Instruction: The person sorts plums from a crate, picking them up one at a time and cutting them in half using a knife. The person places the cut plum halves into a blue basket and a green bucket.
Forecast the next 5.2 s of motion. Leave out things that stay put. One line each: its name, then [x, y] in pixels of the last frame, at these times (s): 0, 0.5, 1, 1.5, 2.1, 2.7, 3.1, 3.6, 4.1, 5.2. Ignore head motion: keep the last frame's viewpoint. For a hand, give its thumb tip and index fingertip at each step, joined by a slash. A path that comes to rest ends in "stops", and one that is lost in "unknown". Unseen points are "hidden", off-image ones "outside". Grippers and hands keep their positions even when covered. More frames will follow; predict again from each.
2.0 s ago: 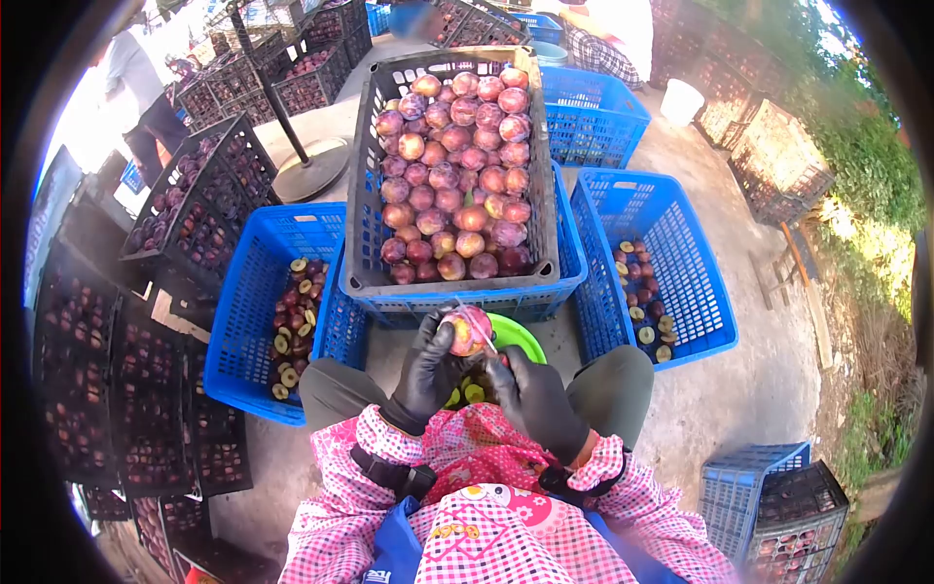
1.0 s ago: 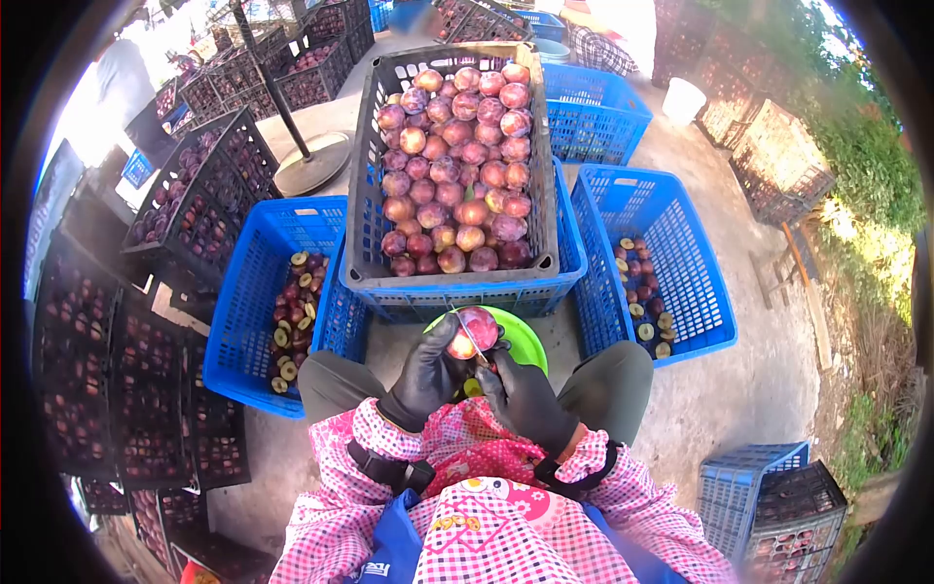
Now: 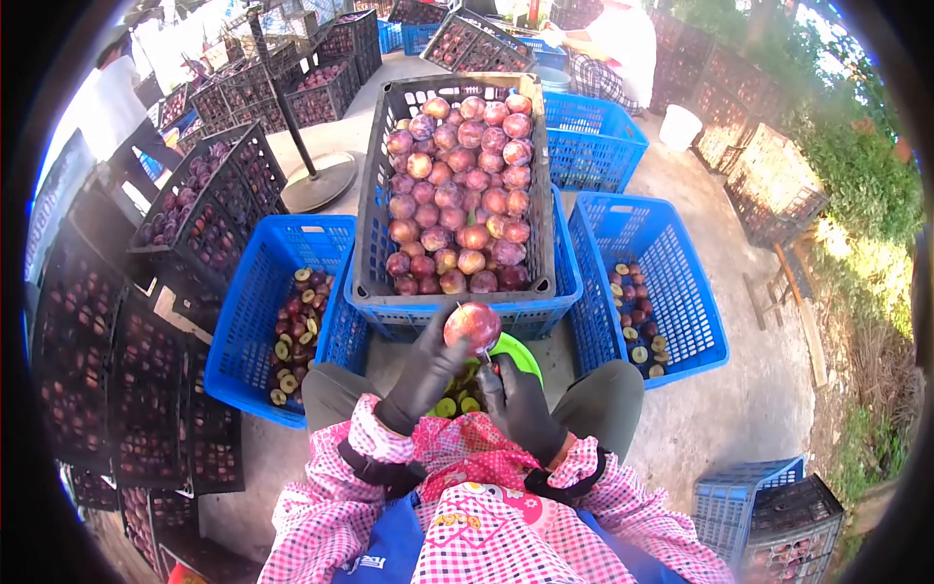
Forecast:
curved knife with red handle: [486, 358] [537, 317] [507, 339] [532, 307] [659, 267] [611, 270] [524, 282] [488, 318] [501, 312] [476, 342]
red-purple plum: [473, 328] [439, 319] [498, 363] [490, 367] hidden hidden hidden hidden hidden hidden
red plum: hidden hidden hidden hidden hidden hidden [491, 277] [479, 321] [476, 329] [471, 322]
left hand: [472, 340]/[478, 306] [440, 321]/[451, 307] [469, 337]/[503, 344] [490, 348]/[511, 352] [424, 256]/[407, 246] [490, 237]/[477, 220] [469, 254]/[504, 264] [459, 303]/[494, 315] [452, 321]/[482, 316] [447, 320]/[487, 315]
right hand: [481, 376]/[484, 368] [496, 359]/[522, 336] [473, 381]/[505, 342] [536, 320]/[507, 317] [641, 264]/[649, 260] [601, 278]/[602, 269] [528, 299]/[531, 293] [488, 342]/[505, 332] [483, 341]/[495, 306] [474, 359]/[479, 354]

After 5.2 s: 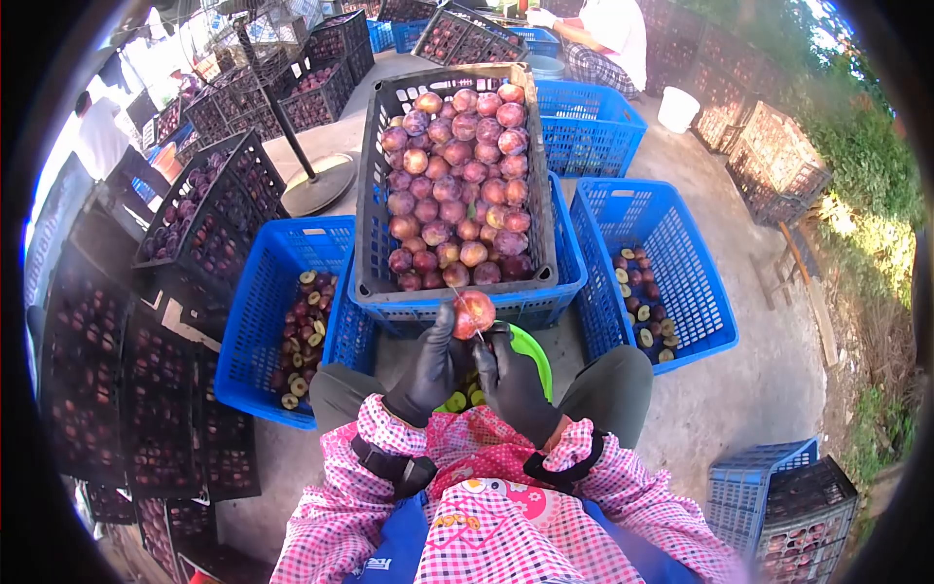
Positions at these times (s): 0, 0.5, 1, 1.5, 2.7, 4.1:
curved knife with red handle: [479, 334] [489, 337] [478, 332] [536, 308] [521, 299] [557, 212]
red plum: [471, 314] [472, 315] [467, 317] [482, 329] [489, 346] hidden
left hand: [446, 313]/[487, 307] [480, 333]/[466, 296] [474, 336]/[455, 298] [478, 334]/[483, 308] [484, 339]/[511, 338] [405, 88]/[395, 81]
right hand: [476, 351]/[483, 346] [487, 354]/[488, 349] [482, 358]/[482, 347] [508, 338]/[526, 311] [522, 316]/[500, 308] [537, 222]/[558, 220]

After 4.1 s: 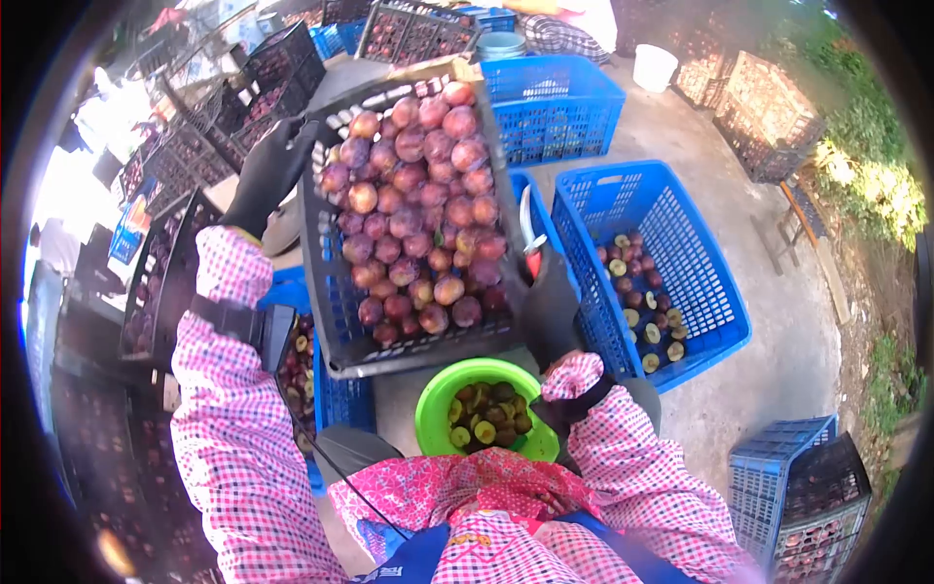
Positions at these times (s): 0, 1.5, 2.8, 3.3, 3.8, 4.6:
curved knife with red handle: [531, 247] [514, 327] [497, 336] [474, 399] [471, 440] [467, 406]
black crate of plums: [412, 216] [421, 218] [393, 238] stops
red-orange plum: hidden hidden [456, 360] [447, 410] [422, 387] [442, 408]
left hand: [316, 132]/[307, 121] [368, 87]/[357, 77] [421, 346]/[463, 338] [410, 401]/[451, 387] [399, 398]/[429, 375] [426, 409]/[449, 385]
right hand: [509, 265]/[534, 254] [502, 316]/[515, 300] [508, 354]/[488, 357] [472, 425]/[482, 405] [462, 463]/[455, 449] [466, 428]/[479, 410]

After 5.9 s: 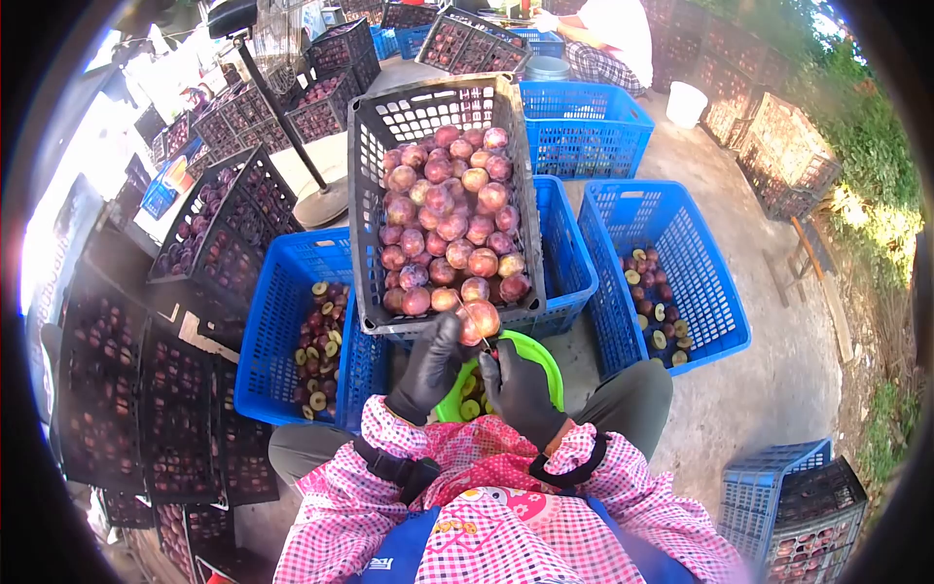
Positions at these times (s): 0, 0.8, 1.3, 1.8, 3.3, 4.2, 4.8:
curved knife with red handle: [486, 345] [486, 350] [508, 311] [459, 397] [546, 292] [499, 358] [504, 338]
red-orange plum: [476, 323] [470, 323] [484, 340] [474, 405] hidden hidden hidden
red and yellow plum: hidden hidden hidden hidden [481, 288] [470, 356] [471, 336]
left hand: [455, 319]/[477, 304] [468, 329]/[475, 314] [458, 334]/[486, 322] [485, 384]/[498, 381] [477, 281]/[486, 274] [453, 326]/[482, 333] [462, 338]/[476, 320]
right hand: [479, 361]/[491, 356] [480, 368]/[488, 359] [471, 355]/[501, 313] [469, 411]/[482, 374] [545, 313]/[543, 305] [510, 361]/[501, 369] [503, 364]/[507, 354]

